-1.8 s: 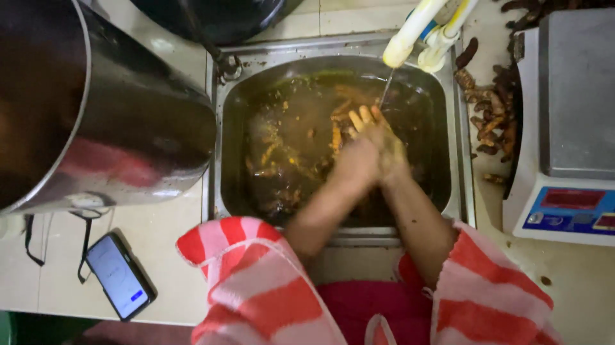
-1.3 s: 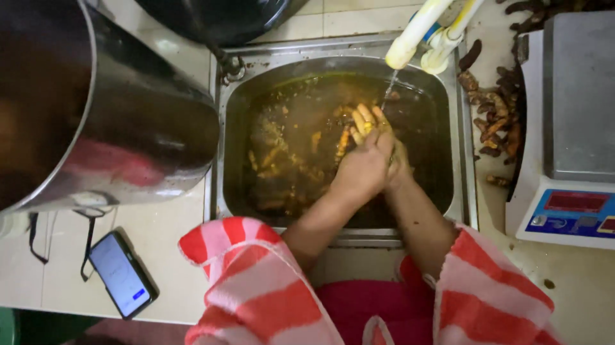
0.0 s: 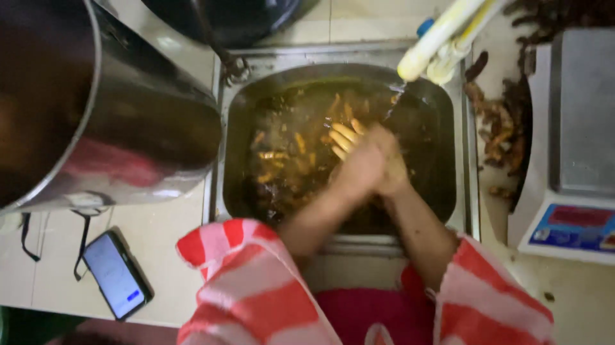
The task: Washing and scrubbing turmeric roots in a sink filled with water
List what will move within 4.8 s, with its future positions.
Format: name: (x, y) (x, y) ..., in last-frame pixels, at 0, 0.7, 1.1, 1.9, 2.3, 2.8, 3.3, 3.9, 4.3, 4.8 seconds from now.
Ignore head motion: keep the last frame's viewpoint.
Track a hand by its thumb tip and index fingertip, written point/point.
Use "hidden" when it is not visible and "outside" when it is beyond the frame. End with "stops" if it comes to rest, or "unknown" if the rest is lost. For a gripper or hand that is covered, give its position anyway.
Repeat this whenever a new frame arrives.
yellow turmeric root: hidden (371, 144) (364, 159) (369, 159) (372, 159) (354, 182) (345, 163) (349, 166) stops
steel wool scrubber: hidden (323, 141) hidden hidden (268, 132) (306, 143) (341, 153) (344, 155) (346, 156) (349, 157)
left hand: (379, 137)/(362, 121) (341, 147)/(314, 126) (360, 124)/(349, 117) (301, 135)/(292, 108) (282, 159)/(282, 145) (276, 155)/(275, 132) (349, 157)/(338, 141) (327, 142)/(312, 132) (336, 148)/(325, 136) (353, 168)/(349, 146)
right hand: (368, 127)/(359, 131) (376, 125)/(355, 122) (367, 134)/(359, 126) (395, 134)/(376, 132) (378, 148)/(372, 158) (341, 189)/(350, 186) (334, 158)/(333, 150) (354, 147)/(346, 155) (354, 147)/(344, 153) (353, 147)/(346, 158)

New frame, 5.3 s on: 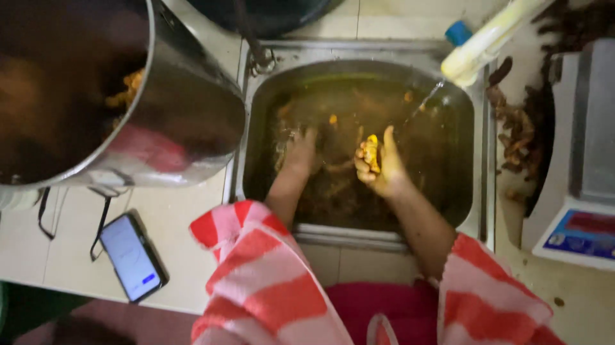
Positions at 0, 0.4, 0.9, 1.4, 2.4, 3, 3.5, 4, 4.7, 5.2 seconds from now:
yellow turmeric root: (371, 153) (371, 155) (372, 157) (382, 146) (367, 159) (373, 146) (383, 145) (373, 153) (379, 164) (385, 147)
steel wool scrubber: (368, 139) (365, 133) (361, 127) (280, 146) hidden (344, 129) (355, 126) (367, 122) (378, 141) (332, 130)
left hand: (324, 152)/(312, 131) (380, 152)/(372, 131) (370, 128)/(363, 123) (320, 147)/(309, 133) (362, 132)/(356, 116) (352, 139)/(353, 130) (340, 158)/(332, 134) (372, 130)/(368, 119) (380, 150)/(374, 134) (343, 135)/(333, 122)
right hand: (389, 128)/(364, 146) (379, 128)/(373, 147) (382, 132)/(367, 131) (388, 122)/(374, 131) (375, 141)/(370, 150) (386, 130)/(376, 146) (396, 120)/(375, 132) (381, 125)/(370, 131) (375, 132)/(366, 124) (402, 124)/(375, 134)

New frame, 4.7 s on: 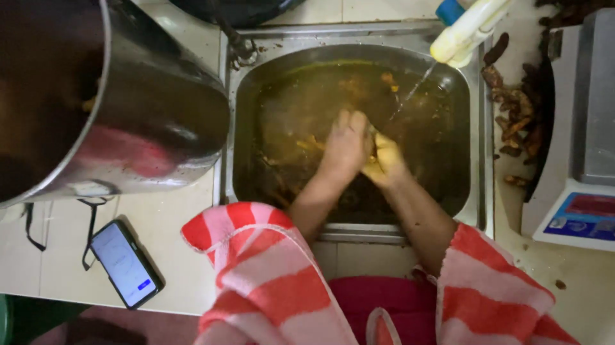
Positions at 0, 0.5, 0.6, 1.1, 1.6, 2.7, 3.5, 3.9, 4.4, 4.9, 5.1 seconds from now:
yellow turmeric root: (372, 156) (377, 138) (374, 135) (374, 135) (380, 135) (370, 137) hidden hidden hidden (361, 143) (363, 144)
steel wool scrubber: (369, 133) (322, 123) (335, 109) (361, 121) (336, 129) (349, 135) (353, 135) (368, 140) (364, 135) (334, 130) (362, 144)
left hand: (372, 142)/(365, 125) (333, 127)/(322, 115) (352, 114)/(340, 102) (366, 133)/(364, 119) (340, 140)/(332, 116) (352, 145)/(360, 134) (366, 139)/(368, 124) (362, 149)/(369, 133) (362, 150)/(363, 132) (344, 138)/(341, 120) (363, 156)/(357, 134)
right hand: (365, 123)/(356, 116) (394, 114)/(366, 125) (397, 114)/(368, 129) (396, 116)/(377, 121) (389, 109)/(371, 121) (388, 113)/(367, 120) (373, 123)/(364, 125) (372, 124)/(362, 120) (356, 126)/(346, 125) (370, 131)/(348, 122) (359, 125)/(343, 122)

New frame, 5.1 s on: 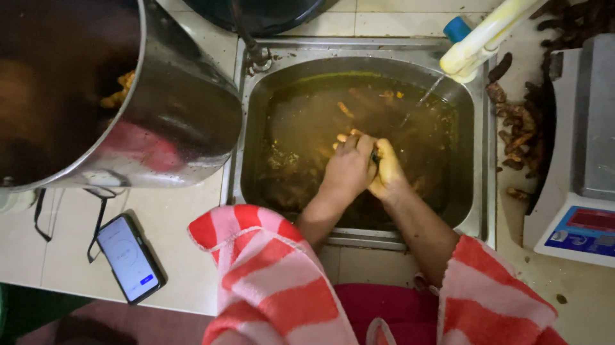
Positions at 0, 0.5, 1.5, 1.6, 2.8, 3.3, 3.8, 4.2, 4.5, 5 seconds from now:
yellow turmeric root: (373, 154) (376, 156) (372, 154) hidden hidden hidden (382, 166) (380, 153) (383, 155) (375, 152)
steel wool scrubber: (372, 154) (373, 136) (359, 126) (383, 146) (380, 147) (377, 142) (374, 151) (361, 146) (362, 144) (360, 174)
left hand: (373, 165)/(368, 144) (377, 142)/(365, 122) (370, 137)/(360, 123) (382, 153)/(373, 144) (380, 149)/(381, 133) (380, 141)/(376, 136) (378, 154)/(381, 141) (366, 155)/(370, 147) (374, 158)/(380, 144) (381, 168)/(374, 152)
right hand: (371, 136)/(355, 132) (376, 141)/(370, 139) (372, 135)/(363, 133) (378, 141)/(369, 136) (383, 130)/(366, 129) (381, 131)/(363, 135) (383, 128)/(370, 133) (382, 117)/(372, 134) (385, 127)/(371, 133) (381, 126)/(371, 143)

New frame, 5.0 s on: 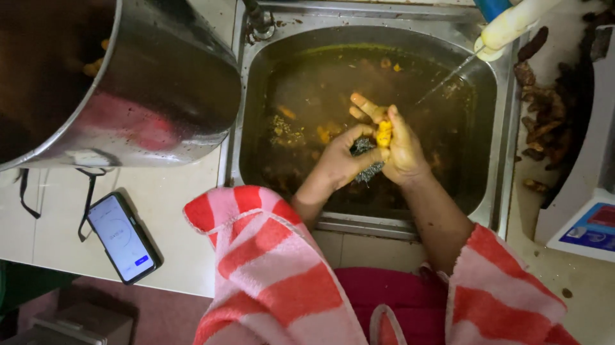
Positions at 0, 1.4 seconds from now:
yellow turmeric root: (383, 134) (404, 118)
steel wool scrubber: (365, 157) (305, 125)
left hand: (389, 152)/(382, 134) (317, 135)/(313, 122)
right hand: (392, 105)/(379, 125) (411, 127)/(389, 106)

